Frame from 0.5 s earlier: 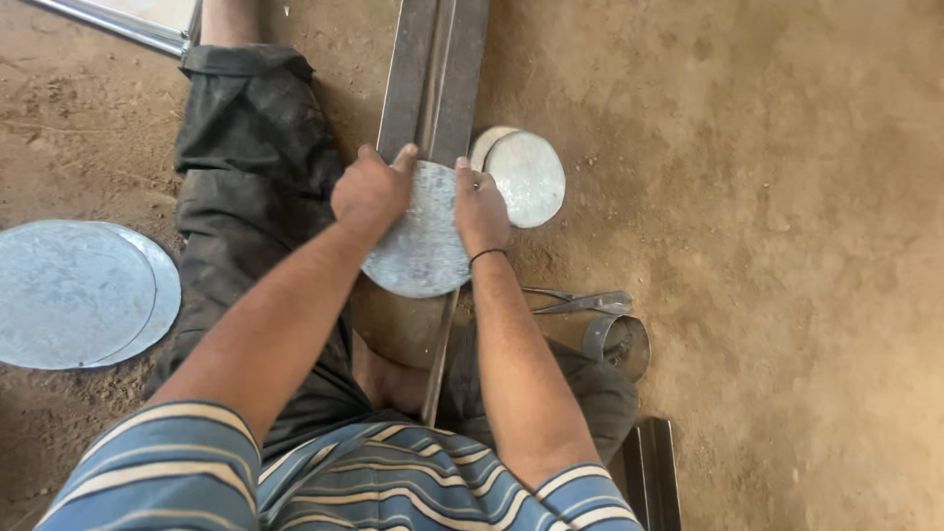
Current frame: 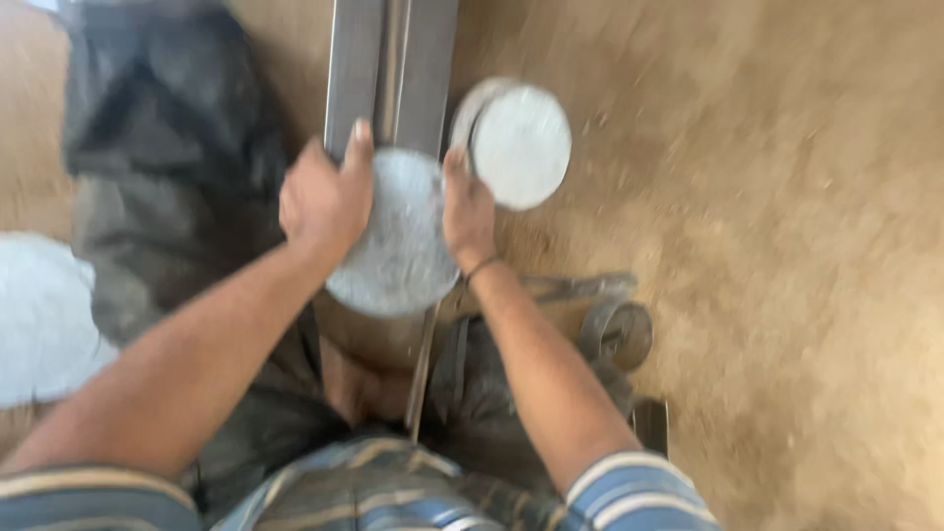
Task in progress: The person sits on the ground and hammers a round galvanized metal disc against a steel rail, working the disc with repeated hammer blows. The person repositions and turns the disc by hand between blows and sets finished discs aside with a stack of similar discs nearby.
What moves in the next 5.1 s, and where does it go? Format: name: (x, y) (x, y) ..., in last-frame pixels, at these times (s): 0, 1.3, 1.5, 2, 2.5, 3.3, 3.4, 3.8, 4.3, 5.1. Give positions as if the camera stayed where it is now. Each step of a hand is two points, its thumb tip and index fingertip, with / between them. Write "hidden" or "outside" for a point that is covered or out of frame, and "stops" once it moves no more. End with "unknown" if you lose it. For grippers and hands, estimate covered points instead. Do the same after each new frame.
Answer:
flat galvanized metal disc: (392, 232) (283, 282) outside outside stops
rimmed galvanized metal disc: (522, 146) (522, 146) (519, 147) (481, 125) (350, 188) (358, 213) (359, 211) (356, 214) stops
wooden-handled hammer: (425, 358) (425, 358) (425, 358) (425, 358) (430, 338) (632, 385) (696, 450) (795, 322) (796, 334) (584, 247)
left hand: (371, 132)/(337, 153) (212, 289)/(221, 287) outside (165, 298)/(141, 260) (307, 210)/(298, 187) (327, 215)/(306, 180) (327, 214)/(307, 181) (323, 213)/(308, 189) (318, 213)/(303, 190) (310, 209)/(293, 186)
right hand: (449, 138)/(453, 196) (552, 192)/(508, 188) (556, 175)/(519, 185) (453, 230)/(473, 247) (420, 351)/(454, 306) (533, 477)/(505, 429) (527, 475)/(492, 423) (617, 376)/(571, 364) (585, 384)/(552, 373) (544, 341)/(512, 350)

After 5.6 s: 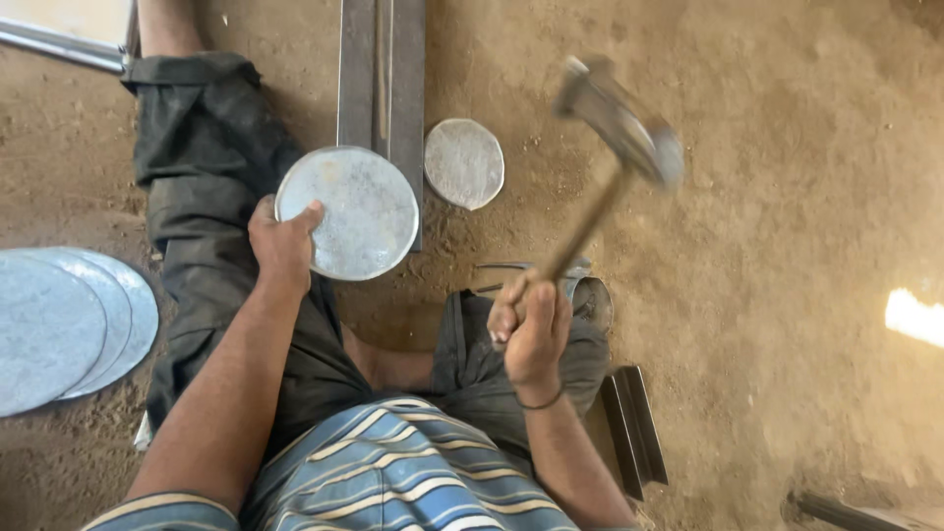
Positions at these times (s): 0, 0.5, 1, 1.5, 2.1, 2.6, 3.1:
rimmed galvanized metal disc: (347, 212) (345, 208) (344, 207) (346, 205) (334, 192) (360, 218) (356, 226)
wooden-handled hammer: (590, 218) (574, 266) (510, 275) (455, 283) (452, 279) (518, 223) (549, 194)
left hand: (317, 207)/(302, 198) (313, 203)/(300, 200) (308, 197)/(298, 197) (308, 196)/(299, 197) (308, 212)/(298, 206) (339, 190)/(309, 172) (331, 201)/(317, 198)
right hand: (527, 288)/(499, 306) (510, 301)/(488, 317) (485, 305)/(470, 331) (481, 318)/(469, 343) (456, 328)/(456, 358) (509, 303)/(490, 319) (530, 283)/(505, 302)

